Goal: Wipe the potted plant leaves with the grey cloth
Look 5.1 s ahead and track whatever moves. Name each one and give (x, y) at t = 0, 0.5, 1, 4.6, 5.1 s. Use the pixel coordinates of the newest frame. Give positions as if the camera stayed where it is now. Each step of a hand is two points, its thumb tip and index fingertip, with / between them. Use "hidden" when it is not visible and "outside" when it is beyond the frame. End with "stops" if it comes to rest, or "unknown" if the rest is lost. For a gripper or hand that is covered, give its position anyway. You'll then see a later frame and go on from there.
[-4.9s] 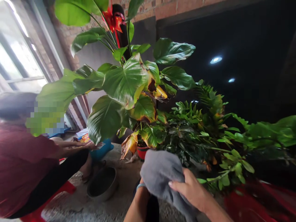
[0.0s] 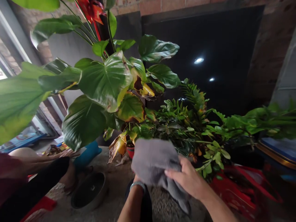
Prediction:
grey cloth: (156, 164) (156, 174) hidden hidden hidden
right hand: (166, 172)/(161, 162) (170, 177)/(161, 170) unknown

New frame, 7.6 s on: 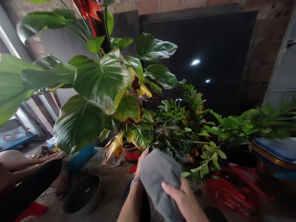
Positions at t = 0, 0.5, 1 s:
grey cloth: (160, 180) (165, 185) (183, 184)
right hand: (164, 181)/(167, 174) (172, 185)/(174, 178) (188, 176)/(186, 176)

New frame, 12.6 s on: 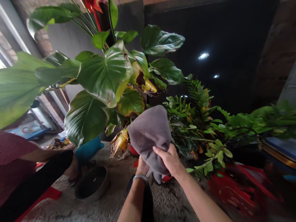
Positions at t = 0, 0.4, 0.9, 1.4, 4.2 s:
grey cloth: (151, 137) (160, 167) (170, 177) (191, 181) hidden
right hand: (154, 149)/(153, 147) (161, 168)/(161, 163) (174, 175)/(175, 169) (192, 169)/(191, 169) unknown

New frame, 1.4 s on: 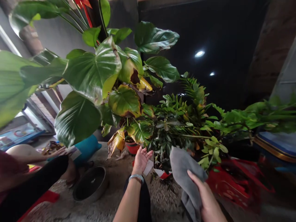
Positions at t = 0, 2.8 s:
left hand: (142, 145)/(144, 149) (150, 147)/(147, 150)

